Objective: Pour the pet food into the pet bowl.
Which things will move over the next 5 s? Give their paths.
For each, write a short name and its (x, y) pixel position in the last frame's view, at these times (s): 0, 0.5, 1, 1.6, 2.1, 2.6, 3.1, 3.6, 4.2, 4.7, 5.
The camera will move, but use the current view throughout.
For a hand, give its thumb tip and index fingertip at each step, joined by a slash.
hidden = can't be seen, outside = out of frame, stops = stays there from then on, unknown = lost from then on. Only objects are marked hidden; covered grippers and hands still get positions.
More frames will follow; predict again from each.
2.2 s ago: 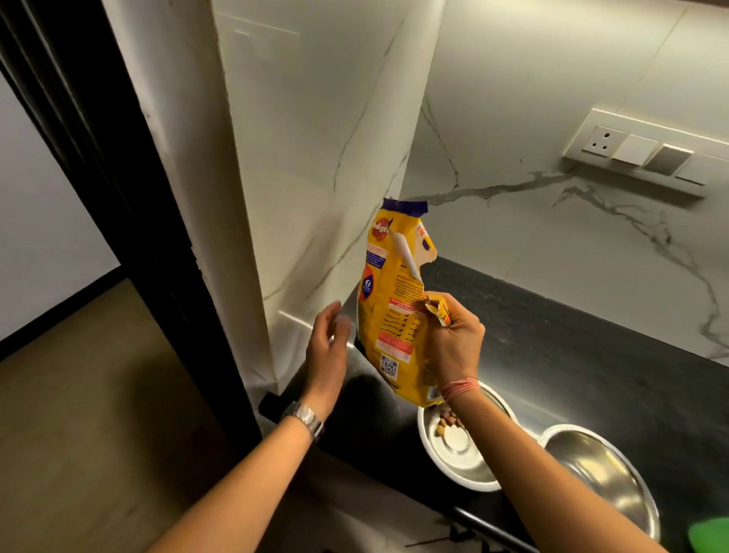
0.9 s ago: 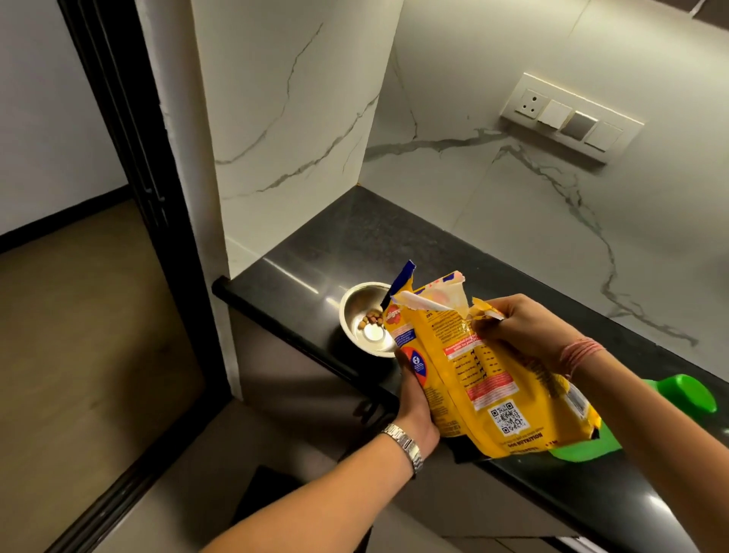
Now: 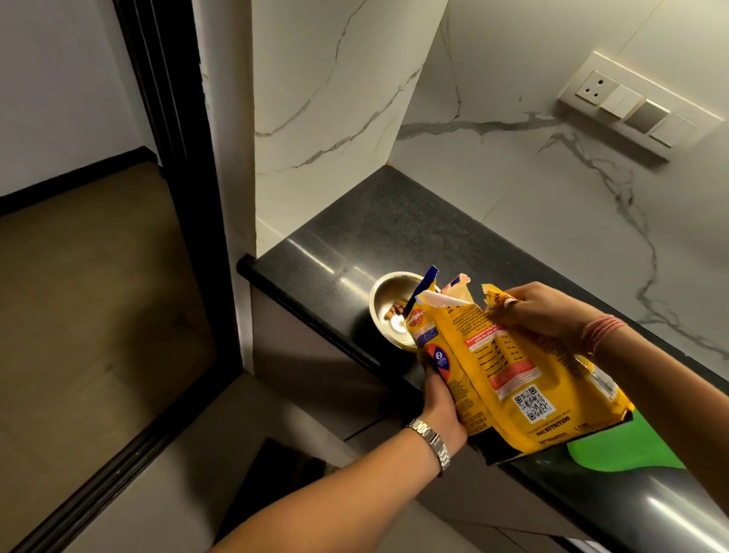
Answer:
left hand: (428, 349)/(466, 362) (434, 348)/(466, 359) (434, 348)/(464, 360) (437, 351)/(469, 362) (439, 350)/(471, 366) (442, 350)/(476, 363) (443, 350)/(474, 363) (446, 357)/(474, 367) (453, 354)/(479, 363) stops
right hand: (486, 309)/(486, 320) (486, 304)/(487, 317) (483, 299)/(486, 312) (482, 296)/(489, 310) (476, 292)/(483, 306) (478, 289)/(487, 303) (478, 288)/(487, 302) (479, 291)/(490, 304) (484, 287)/(498, 302) stops

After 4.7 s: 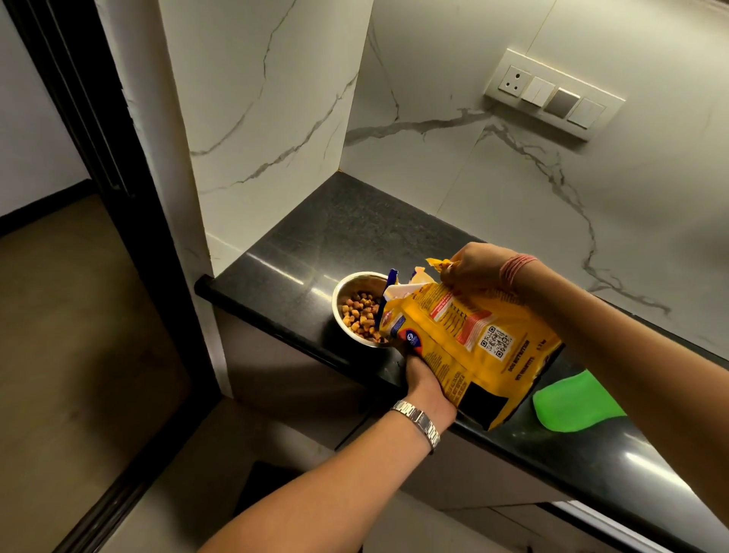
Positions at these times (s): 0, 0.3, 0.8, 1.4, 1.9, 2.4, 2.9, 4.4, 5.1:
yellow Pedigree pet food bag: (467, 340) (466, 340) (468, 336) (472, 339) (464, 340) (461, 335) (461, 336) (465, 343) (478, 382)
right hand: (434, 274)/(449, 286) (435, 274)/(450, 284) (434, 267)/(448, 278) (437, 269)/(449, 282) (436, 269)/(450, 281) (431, 264)/(447, 277) (433, 267)/(447, 278) (458, 281)/(458, 294) (513, 354)/(502, 355)

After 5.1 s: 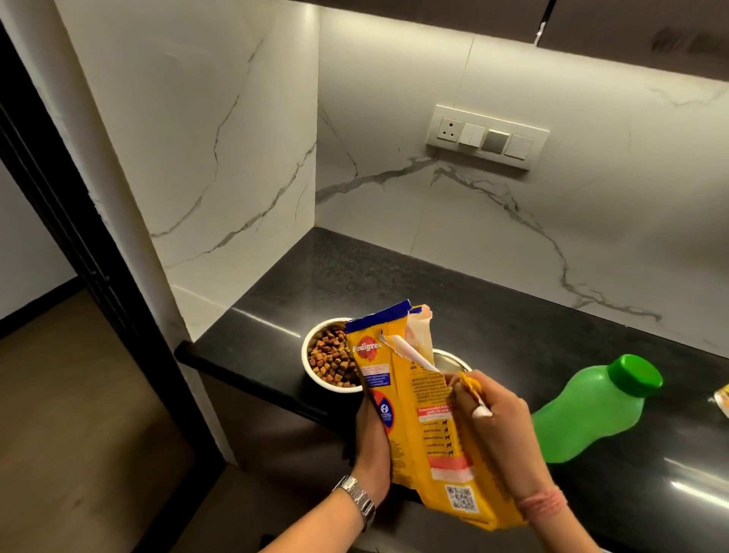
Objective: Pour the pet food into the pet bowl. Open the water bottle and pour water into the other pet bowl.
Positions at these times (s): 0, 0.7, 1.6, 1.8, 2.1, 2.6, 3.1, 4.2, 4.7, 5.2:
yellow Pedigree pet food bag: (427, 416) (410, 391) (271, 252) (268, 239) (266, 240) (260, 255) (273, 255) stops
green plastic water bottle: (584, 413) (584, 413) (584, 413) (584, 413) (584, 413) (584, 413) (584, 413) (568, 414) stops
left hand: (380, 385)/(397, 387) (337, 362)/(369, 368) (242, 224)/(255, 224) (244, 254)/(235, 238) (276, 316)/(249, 295) (245, 301)/(239, 292) (243, 323)/(224, 300) (613, 377)/(667, 377) unknown
right hand: (452, 383)/(439, 385) (450, 394)/(441, 392) (292, 245)/(291, 252) (292, 234)/(288, 241) (274, 247)/(270, 249) (240, 286)/(261, 261) (368, 293)/(395, 272) (587, 395)/(625, 368) (586, 390)/(619, 367) (581, 388)/(618, 371)

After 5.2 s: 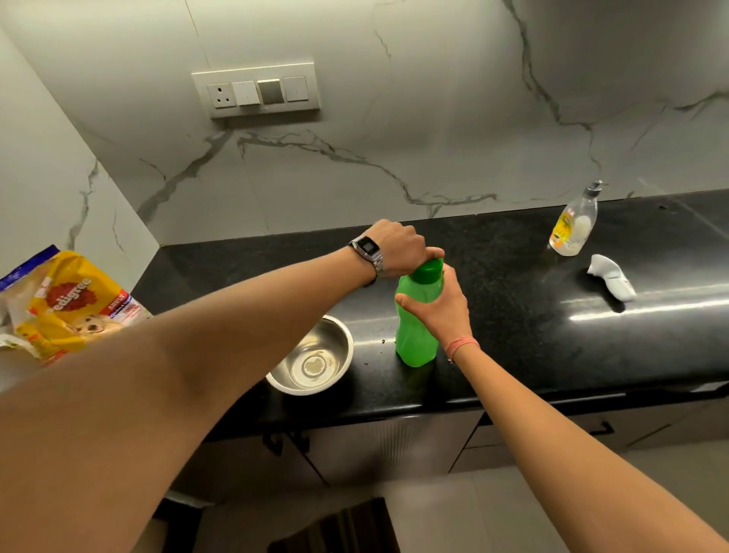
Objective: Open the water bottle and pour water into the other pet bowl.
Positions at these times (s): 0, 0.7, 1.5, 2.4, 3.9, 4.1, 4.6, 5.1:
green plastic water bottle: (418, 319) (420, 319) (418, 317) (476, 317) (406, 321) (404, 317) stops
green bottle cap: (427, 269) (432, 258) (433, 250) (420, 374) (411, 374) stops
left hand: (445, 253)/(402, 255) (445, 278)/(424, 250) (455, 258)/(418, 242) (423, 396)/(418, 344) (283, 387)/(277, 380) stops
right hand: (396, 298)/(427, 267) (396, 298)/(428, 270) (396, 295)/(430, 272) (445, 317)/(462, 267) (363, 363)/(341, 320) (362, 362)/(340, 319) (360, 358)/(338, 316) (358, 355)/(337, 314)

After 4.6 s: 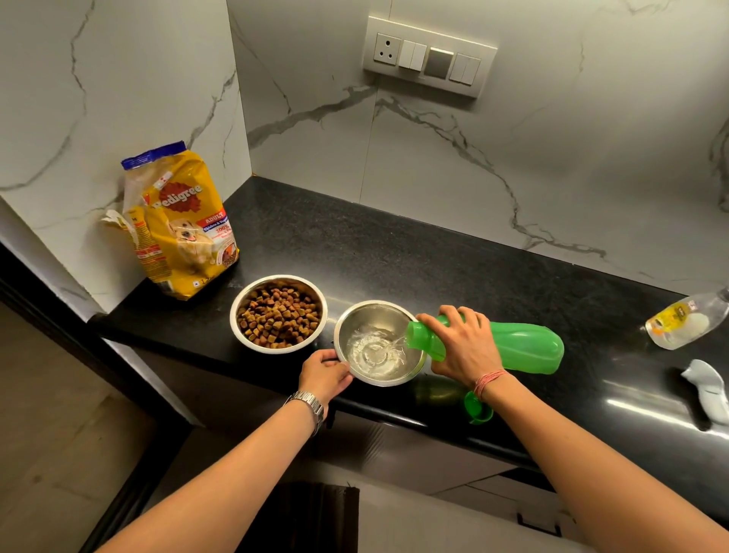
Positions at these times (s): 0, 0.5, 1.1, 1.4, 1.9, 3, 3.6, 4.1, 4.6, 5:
green plastic water bottle: (490, 345) (488, 342) (487, 337) (488, 335) (490, 333) (488, 333) (490, 331) stops

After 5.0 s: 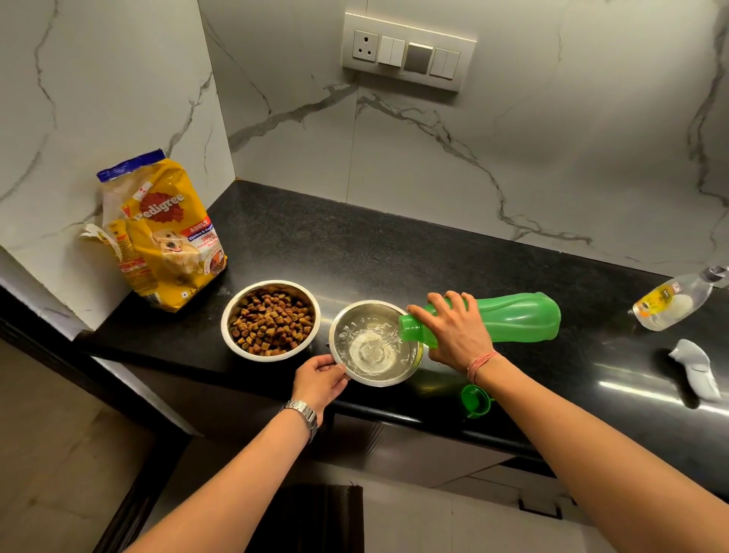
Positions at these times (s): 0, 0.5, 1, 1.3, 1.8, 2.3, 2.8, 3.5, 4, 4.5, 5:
green plastic water bottle: (484, 320) (487, 320) (489, 319) (481, 326) (491, 335) (551, 365) (552, 366) (558, 376) (551, 373) (553, 375) (544, 382)
green bottle cap: (475, 400) (475, 400) (475, 400) (475, 400) (475, 400) (477, 416) (472, 410) (589, 320) (598, 330) (592, 322) (598, 326)
left hand: (345, 368)/(340, 359) (344, 367)/(341, 360) (344, 366)/(342, 359) (345, 365)/(342, 360) (413, 439)/(428, 438) (477, 392)/(483, 376) (480, 425)/(475, 392) (608, 349)/(598, 308) (613, 338)/(612, 326) (607, 338)/(595, 310) (611, 328)/(597, 320)
right hand: (437, 359)/(418, 311) (439, 358)/(419, 309) (439, 355)/(419, 307) (423, 350)/(415, 303) (464, 329)/(489, 283) (545, 343)/(576, 326) (534, 347)/(572, 321) (536, 349)/(580, 317) (534, 347)/(575, 316) (534, 348)/(573, 323) (540, 346)/(564, 332)

